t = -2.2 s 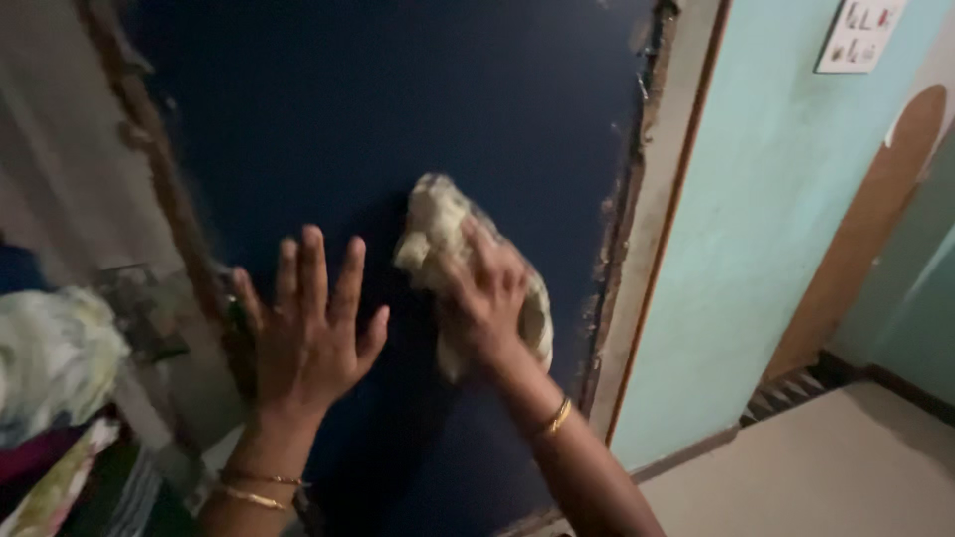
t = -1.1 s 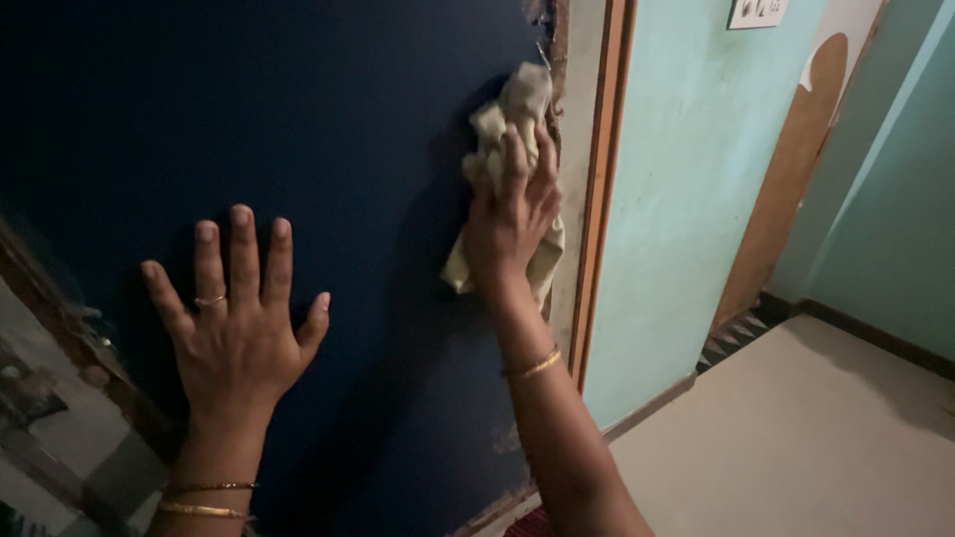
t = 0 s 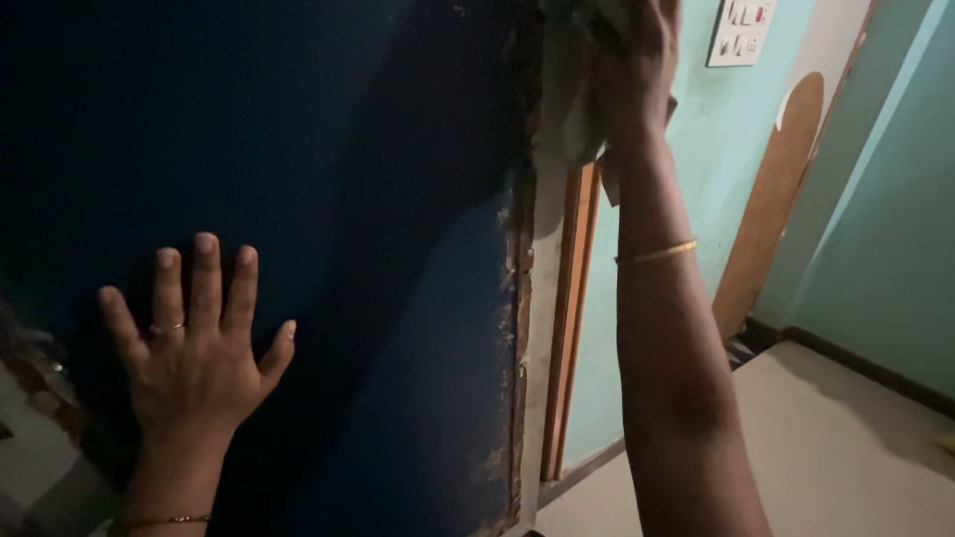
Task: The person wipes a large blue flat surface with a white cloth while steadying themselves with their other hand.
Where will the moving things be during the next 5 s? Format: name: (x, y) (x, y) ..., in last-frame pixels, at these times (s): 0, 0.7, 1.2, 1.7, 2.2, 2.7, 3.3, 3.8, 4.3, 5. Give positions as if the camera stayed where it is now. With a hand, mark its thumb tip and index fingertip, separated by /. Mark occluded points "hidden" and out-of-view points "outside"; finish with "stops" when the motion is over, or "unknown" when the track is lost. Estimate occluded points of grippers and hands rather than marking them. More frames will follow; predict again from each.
white cloth: (600, 82) (555, 182) (550, 257) (545, 324) (463, 313) (316, 400) (249, 493) (163, 461) (140, 485) (294, 387)
left hand: (287, 326)/(245, 247) (285, 321)/(243, 248) (281, 321)/(238, 250) (278, 325)/(236, 254) (276, 337)/(239, 264) (161, 406)/(133, 316) outside outside outside outside
right hand: (602, 30)/outside (548, 191)/(547, 145) (539, 268)/(540, 230) (533, 348)/(536, 316) (457, 329)/(474, 295) (296, 414)/(277, 375) (240, 512)/(168, 513) (133, 501)/(79, 492) (136, 532)/(58, 531) (289, 427)/(242, 425)

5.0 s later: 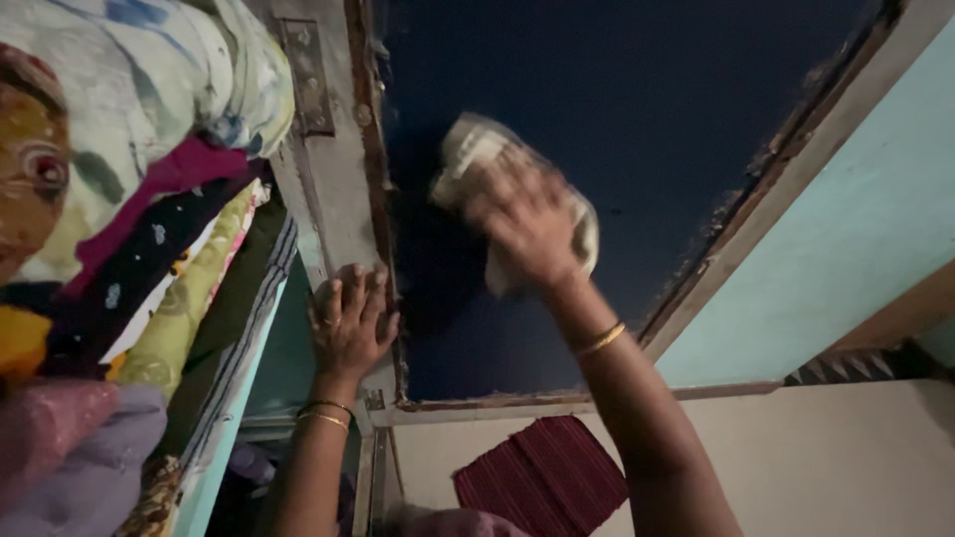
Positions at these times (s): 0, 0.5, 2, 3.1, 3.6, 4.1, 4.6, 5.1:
white cloth: (510, 197) (481, 298) (639, 271) (742, 259) (705, 315) (579, 282) (473, 312) (449, 359)
left hand: (396, 314)/(381, 275) (395, 312)/(381, 274) (498, 207)/(499, 147) (498, 207)/(497, 150) (496, 208)/(497, 151) (489, 207)/(500, 153) (479, 213)/(506, 164) (493, 233)/(500, 166)
right hand: (490, 231)/(464, 210) (467, 323)/(432, 307) (626, 273)/(641, 247) (727, 274)/(744, 241) (686, 330)/(717, 300) (551, 278)/(586, 255) (424, 324)/(398, 310) (406, 390)/(391, 371)

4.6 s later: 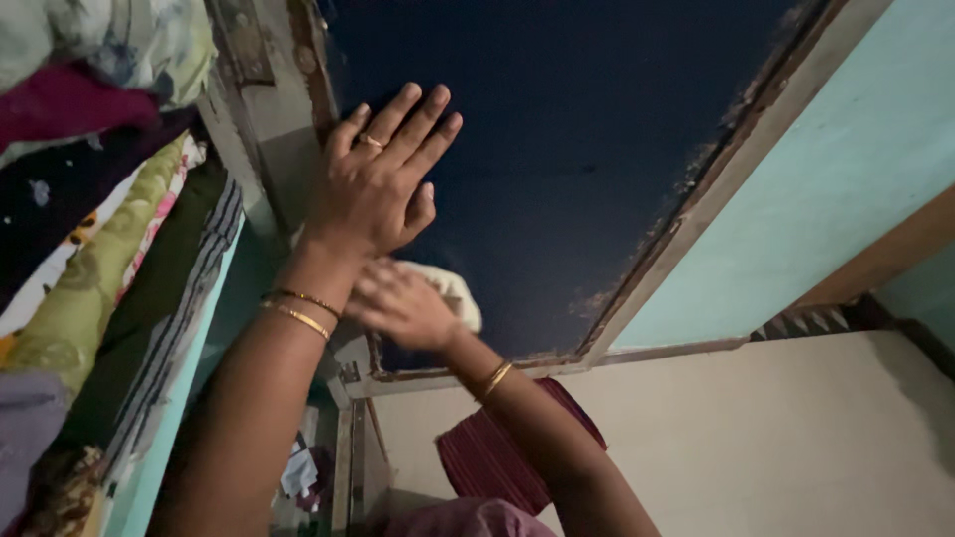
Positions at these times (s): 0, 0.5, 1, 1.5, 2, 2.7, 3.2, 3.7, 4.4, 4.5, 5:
white cloth: (430, 291) (409, 340) (407, 340) (393, 344) (433, 363) (457, 271) (446, 293) (557, 195) (570, 307) (570, 308) (494, 278)
left hand: (424, 181)/(454, 121) (445, 203)/(447, 124) (442, 205)/(442, 125) (444, 205)/(441, 124) (441, 199)/(443, 127) (451, 204)/(446, 120) (457, 215)/(449, 123) (467, 208)/(456, 123) (460, 207)/(479, 141) (462, 208)/(480, 143) (466, 219)/(480, 151)
right hand: (376, 306)/(345, 292) (363, 375)/(345, 356) (361, 376)/(348, 357) (381, 364)/(360, 352) (421, 381)/(400, 373) (437, 289)/(422, 273) (435, 299)/(404, 292) (541, 199)/(560, 167) (557, 309)/(587, 287) (548, 313)/(586, 295) (464, 283)/(475, 258)

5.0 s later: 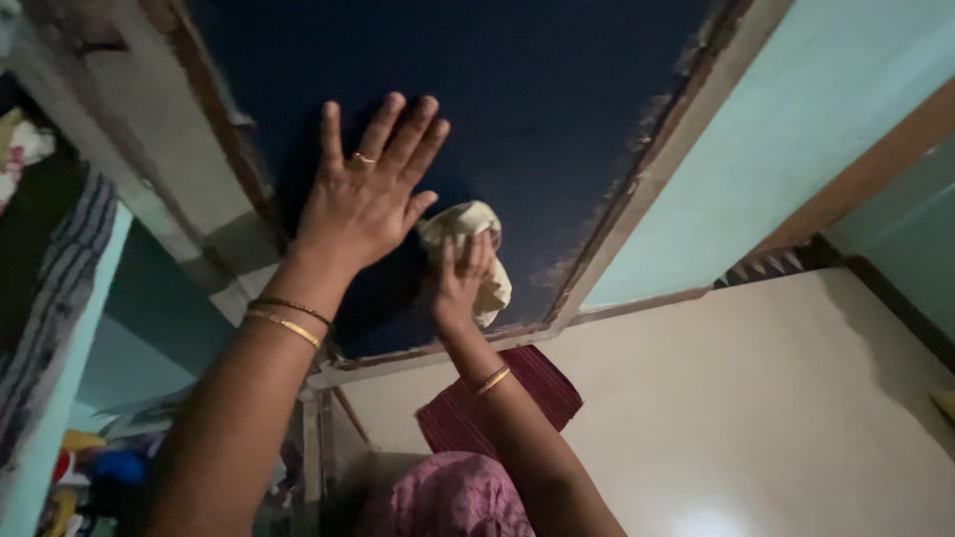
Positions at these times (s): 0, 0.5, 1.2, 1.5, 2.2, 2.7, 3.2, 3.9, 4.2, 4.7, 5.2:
white cloth: (469, 254) (401, 330) (419, 329) (419, 358) (468, 302) (484, 293) (546, 197) (506, 329) (455, 348) (349, 324) (363, 400)
left hand: (434, 195)/(443, 122) (440, 206)/(444, 127) (431, 199)/(437, 126) (427, 197)/(441, 127) (430, 194)/(441, 127) (430, 191)/(440, 125) (423, 196)/(436, 122) (429, 199)/(446, 122) (438, 195)/(445, 133) (443, 205)/(433, 138) (429, 206)/(434, 143)
right hand: (437, 261)/(447, 235) (359, 360)/(334, 346) (402, 356)/(381, 344) (404, 382)/(381, 372) (455, 324)/(442, 306) (462, 318)/(463, 293) (517, 221)/(540, 188) (495, 336)/(522, 312) (439, 362)/(448, 330) (294, 350)/(290, 313) (359, 437)/(344, 422)

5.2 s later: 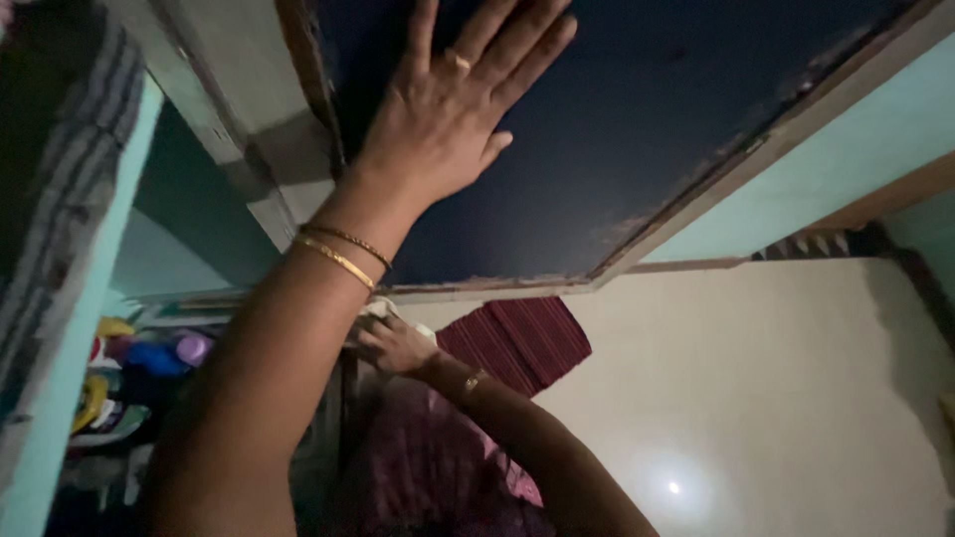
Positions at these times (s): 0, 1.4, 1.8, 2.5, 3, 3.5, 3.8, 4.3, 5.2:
white cloth: (388, 321) (544, 300) (483, 339) (504, 323) (583, 367) (651, 413) (681, 406) (775, 304) outside
left hand: (512, 125)/(551, 42) (514, 139)/(558, 17) (506, 144)/(539, 26) (483, 129)/(517, 26) (494, 133)/(514, 34) (595, 378)/(627, 345) (630, 390)/(657, 337) (739, 327)/(769, 282) (629, 152)/(677, 97)
right hand: (380, 355)/(367, 338) (538, 318)/(533, 299) (506, 345)/(497, 321) (517, 319)/(525, 296) (598, 372)/(604, 342) (708, 459)/(716, 422) (703, 401)/(714, 381) (704, 321)/(796, 335) unknown

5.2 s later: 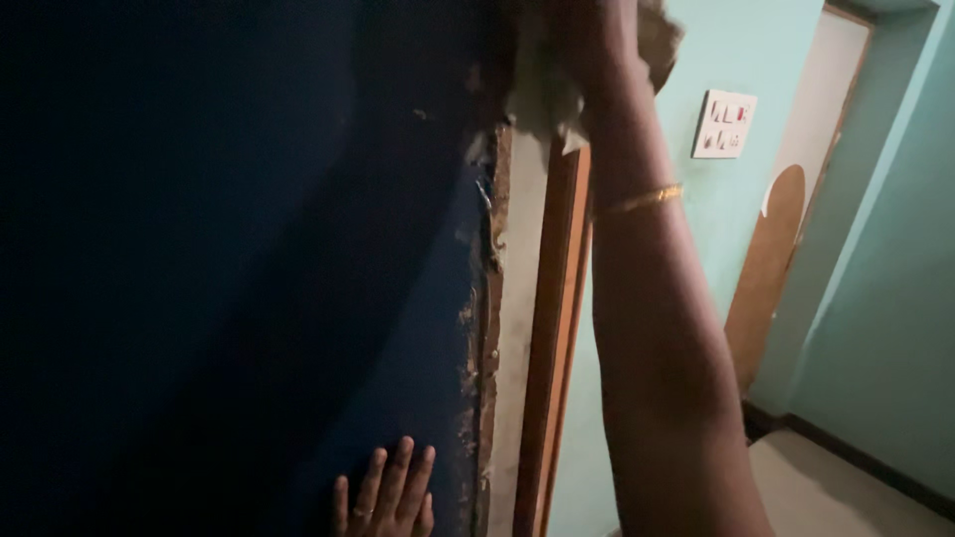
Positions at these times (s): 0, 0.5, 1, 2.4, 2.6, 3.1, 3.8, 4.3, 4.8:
white cloth: (568, 320) (545, 144) (591, 128) (532, 275) (533, 328) (533, 356) (528, 387) (517, 427) (518, 507)

